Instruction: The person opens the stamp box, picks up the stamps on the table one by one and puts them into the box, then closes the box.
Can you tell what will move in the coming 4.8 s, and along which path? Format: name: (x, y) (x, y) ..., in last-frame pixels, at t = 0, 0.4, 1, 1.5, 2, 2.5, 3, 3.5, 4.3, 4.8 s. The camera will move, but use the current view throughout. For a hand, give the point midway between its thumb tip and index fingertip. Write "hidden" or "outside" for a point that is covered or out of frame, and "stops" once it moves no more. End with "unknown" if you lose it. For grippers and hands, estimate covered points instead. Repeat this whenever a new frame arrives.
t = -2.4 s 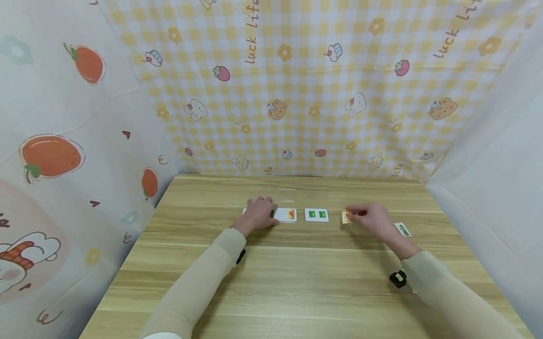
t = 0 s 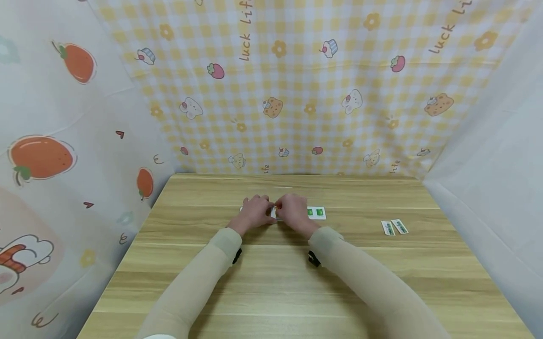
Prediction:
left hand: (273, 217) (273, 217) (269, 221) (270, 220) (271, 217) (261, 211) (247, 213) (243, 215) stops
right hand: (273, 208) (272, 210) (272, 207) (279, 199) (298, 195) (323, 198) (348, 207) (380, 220) (384, 225) (385, 226)

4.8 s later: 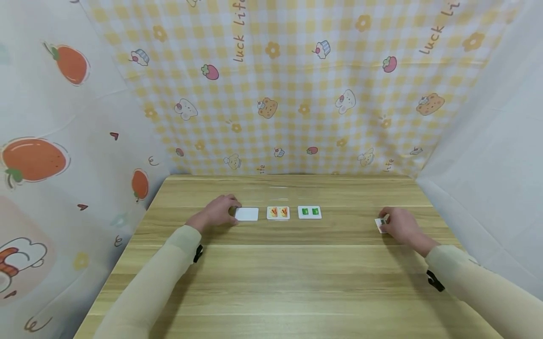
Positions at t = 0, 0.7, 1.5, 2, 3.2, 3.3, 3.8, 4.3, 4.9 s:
white stamp with dark green landscape: (381, 225) (378, 221) (353, 214) (332, 212) (266, 207) (262, 208) (253, 211) stops
right hand: (379, 224) (378, 217) (353, 210) (331, 208) (264, 203) (260, 203) (250, 207) stops

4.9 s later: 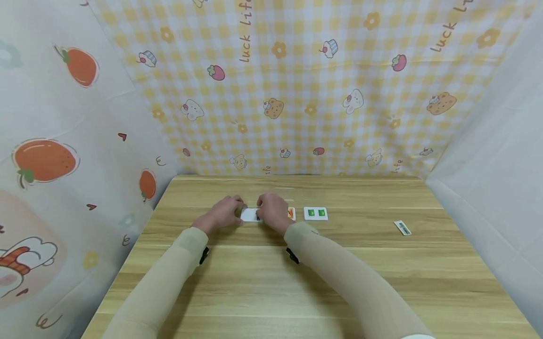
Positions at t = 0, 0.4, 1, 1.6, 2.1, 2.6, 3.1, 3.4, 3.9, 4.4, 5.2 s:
right hand: (254, 210) (255, 211) (253, 211) (253, 211) (258, 204) (278, 202) (312, 206) (343, 213) (373, 223) (395, 226) (400, 224)

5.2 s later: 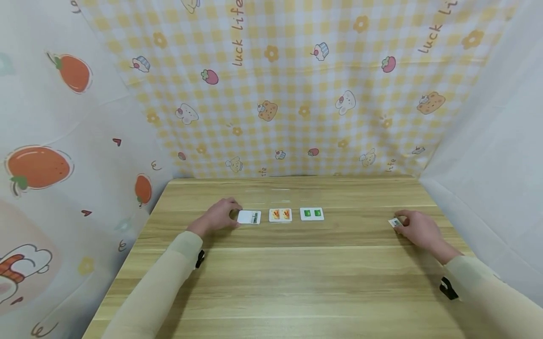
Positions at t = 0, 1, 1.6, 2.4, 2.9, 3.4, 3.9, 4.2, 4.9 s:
white stamp with dark green landscape: (395, 223) (396, 226) (387, 227) (363, 222) (351, 217) (332, 213) (304, 207) (287, 203) (249, 205)
right hand: (394, 223) (396, 224) (384, 221) (363, 218) (350, 213) (330, 208) (303, 203) (285, 199) (247, 202)

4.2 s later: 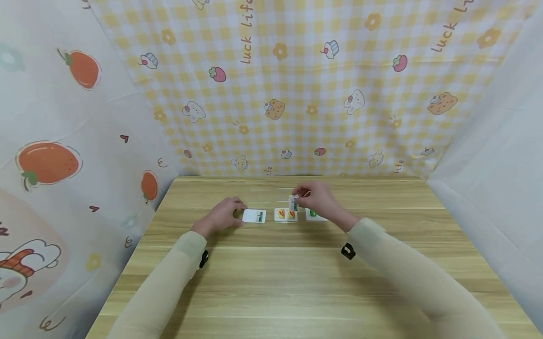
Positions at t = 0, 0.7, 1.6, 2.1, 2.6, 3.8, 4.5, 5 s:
white stamp with dark green landscape: (294, 203) (255, 204) (251, 215) stops
left hand: (242, 218) (243, 218) (243, 217) (243, 217) (243, 217) (243, 217) (241, 204) (243, 196)
right hand: (292, 199) (253, 201) (247, 210) (248, 211) (256, 201) (263, 196) (262, 199) (259, 199)

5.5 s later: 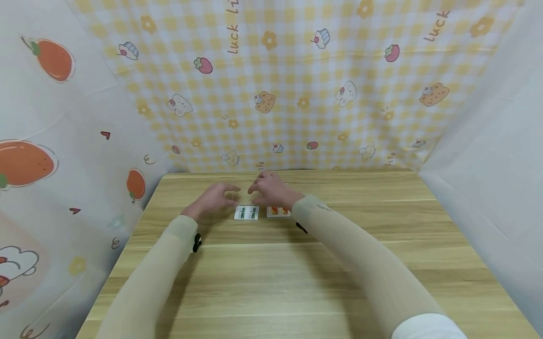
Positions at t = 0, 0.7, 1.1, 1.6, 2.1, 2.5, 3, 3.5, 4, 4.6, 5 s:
clear plastic box lid: (243, 197) (245, 210) (246, 212) stops
left hand: (234, 198) (236, 210) (238, 215) (237, 216) (237, 216) (238, 215) (238, 216) (245, 196) (257, 187) (267, 187) (268, 189)
right hand: (247, 199) (248, 210) (248, 215) (249, 217) (250, 217) (251, 216) (251, 216) (255, 204) (279, 190) stops

